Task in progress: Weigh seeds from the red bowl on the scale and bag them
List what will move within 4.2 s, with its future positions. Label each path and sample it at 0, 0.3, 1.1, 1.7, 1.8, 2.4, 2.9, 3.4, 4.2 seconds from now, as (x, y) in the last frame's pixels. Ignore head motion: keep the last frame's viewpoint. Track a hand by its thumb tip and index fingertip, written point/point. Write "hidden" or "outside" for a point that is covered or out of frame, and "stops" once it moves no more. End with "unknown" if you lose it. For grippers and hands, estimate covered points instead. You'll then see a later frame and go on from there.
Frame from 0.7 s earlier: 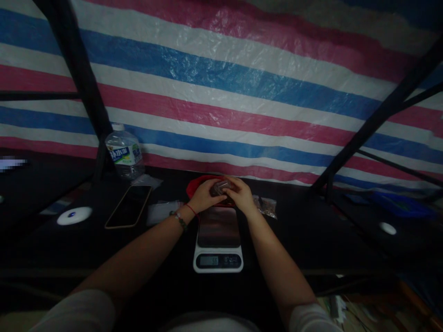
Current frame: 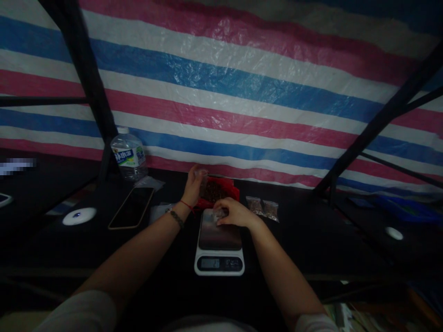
small clear plastic cup: (219, 216) (218, 217) (218, 217) (218, 217) (218, 217) (218, 217) (218, 217) (218, 217) (219, 184)
small clear zip bag: (203, 179) (194, 171) (197, 178) (199, 179) (200, 179) (201, 181) (201, 182) (201, 180) hidden
left hand: (200, 172)/(198, 165) (199, 172)/(193, 159) (203, 179)/(198, 166) (206, 182)/(202, 168) (206, 183)/(203, 168) (208, 185)/(206, 171) (209, 186)/(208, 173) (205, 187)/(208, 177) (222, 190)/(219, 188)
right hand: (219, 224)/(214, 209) (221, 194)/(215, 188) (210, 201)/(203, 194) (215, 194)/(209, 195) (215, 195)/(210, 194) (217, 202)/(212, 200) (217, 198)/(211, 196) (221, 200)/(214, 199) (223, 179)/(218, 176)

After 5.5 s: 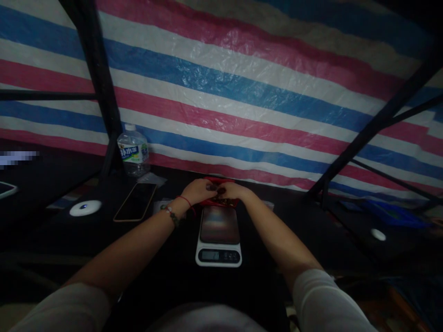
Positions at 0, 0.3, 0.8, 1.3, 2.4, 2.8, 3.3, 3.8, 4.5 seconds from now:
small clear plastic cup: (212, 188) (209, 189) (212, 187) (216, 183) (212, 187) (211, 188) (216, 214) (218, 218) (218, 218)
small clear zip bag: hidden hidden hidden hidden hidden hidden hidden (219, 182) (221, 193)
left hand: (217, 194)/(216, 190) (212, 194)/(209, 193) (214, 193)/(211, 193) (220, 190)/(216, 190) (215, 194)/(211, 194) (215, 194)/(211, 194) (218, 225)/(224, 215) (226, 190)/(226, 174) (220, 198)/(228, 181)
right hand: (221, 199)/(218, 198) (219, 202)/(215, 197) (221, 188)/(216, 186) (218, 179)/(212, 180) (218, 184)/(215, 184) (216, 185)/(214, 185) (222, 190)/(219, 190) (223, 190)/(218, 187) (220, 197)/(215, 192)

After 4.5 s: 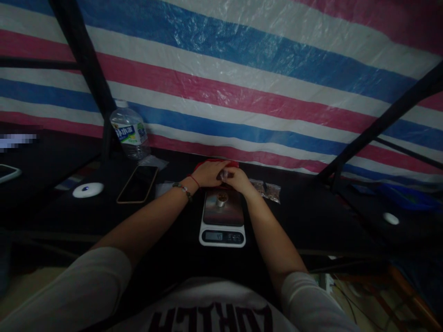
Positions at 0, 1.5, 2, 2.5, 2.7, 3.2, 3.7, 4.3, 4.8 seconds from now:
small clear plastic cup: (221, 200) (219, 195) (230, 177) (232, 175) (231, 174) (221, 192) stops
small clear zip bag: (224, 175) (190, 155) (197, 160) (198, 162) (198, 161) (198, 160) (194, 158) stops
left hand: (222, 181)/(231, 163) (200, 156)/(194, 151) (206, 164)/(201, 154) (206, 164)/(202, 154) (206, 164)/(202, 155) (206, 164)/(202, 155) (203, 160)/(199, 154) stops
right hand: (223, 180)/(218, 174) (222, 202)/(216, 192) (227, 179)/(227, 173) (227, 178)/(228, 172) (226, 178)/(228, 170) (226, 197)/(218, 187) (238, 175)/(230, 173) (236, 176)/(227, 171) (229, 177)/(223, 175)

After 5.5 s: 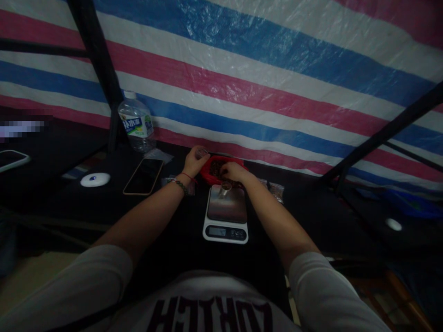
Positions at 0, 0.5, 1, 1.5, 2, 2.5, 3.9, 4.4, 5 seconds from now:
right hand: (224, 176)/(219, 175) (228, 173)/(222, 170) (225, 185)/(221, 183) (228, 183)/(224, 181) (231, 171)/(225, 167) (234, 174)/(228, 170) (228, 189)/(224, 179) (227, 184)/(226, 185) (230, 177)/(228, 176)

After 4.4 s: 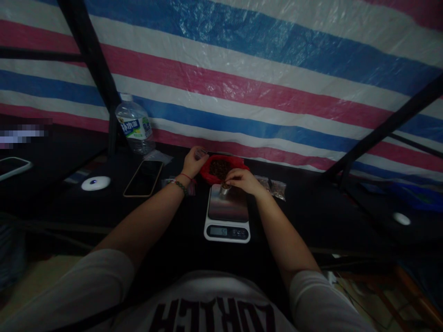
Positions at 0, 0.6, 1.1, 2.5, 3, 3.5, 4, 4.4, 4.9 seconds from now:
small clear plastic cup: (225, 189) (225, 189) (225, 189) (239, 167) (231, 169) (236, 169) (232, 173) (223, 187) (225, 195)
small clear zip bag: (199, 154) (199, 154) (199, 154) (222, 168) (224, 171) (218, 163) (212, 170) (223, 171) (235, 171)
left hand: (207, 156)/(204, 151) (207, 156)/(204, 151) (207, 156)/(204, 152) (228, 174)/(228, 167) (232, 177)/(230, 170) (227, 168)/(224, 164) (217, 160)/(220, 160) (225, 168)/(229, 163) (229, 191)/(233, 189)
right hand: (227, 183)/(226, 184) (230, 176)/(228, 175) (235, 169)/(234, 168) (236, 171)/(236, 159) (231, 173)/(233, 163) (234, 176)/(233, 163) (227, 175)/(224, 165) (230, 169)/(228, 169) (240, 165)/(240, 164)

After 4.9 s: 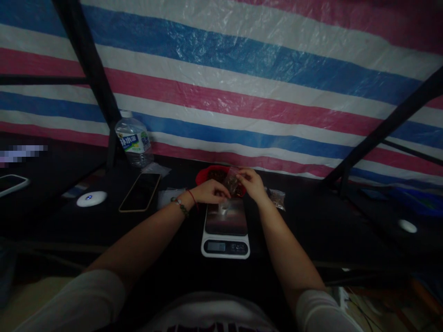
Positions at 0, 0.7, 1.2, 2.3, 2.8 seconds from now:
left hand: (226, 203)/(231, 201) (228, 187)/(227, 178) (225, 179)/(224, 175) (223, 177)/(222, 177) (224, 179)/(223, 180)
right hand: (237, 175)/(237, 174) (225, 186)/(225, 179) (228, 184)/(225, 178) (232, 177)/(231, 178) (231, 179)/(229, 179)

